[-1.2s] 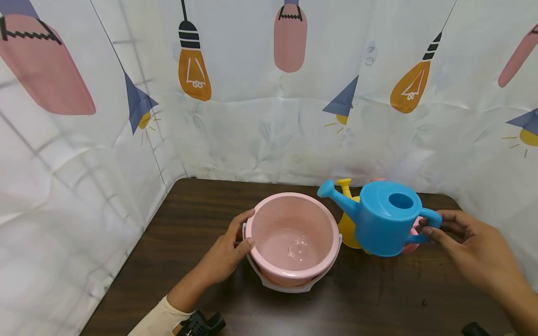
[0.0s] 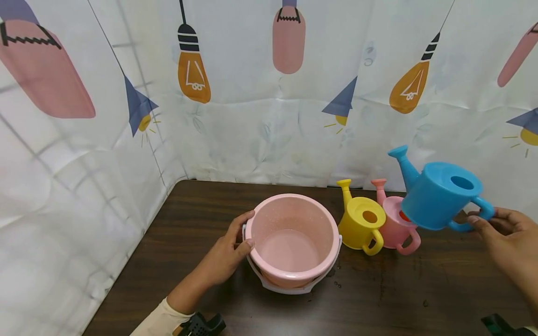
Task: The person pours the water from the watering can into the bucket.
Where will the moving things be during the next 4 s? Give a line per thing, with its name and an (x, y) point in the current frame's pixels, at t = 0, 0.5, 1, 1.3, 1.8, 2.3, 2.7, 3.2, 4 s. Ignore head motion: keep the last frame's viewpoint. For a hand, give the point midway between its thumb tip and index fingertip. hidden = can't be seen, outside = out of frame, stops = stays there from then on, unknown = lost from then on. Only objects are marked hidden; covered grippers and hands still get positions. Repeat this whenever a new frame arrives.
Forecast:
blue watering can: (440, 196) (454, 193) (460, 195) (455, 202) (448, 212) (444, 218) (441, 222) (439, 225) hidden
right hand: (473, 218) (485, 216) (495, 218) (490, 223) (473, 235) (465, 243) (460, 246) (458, 248) unknown

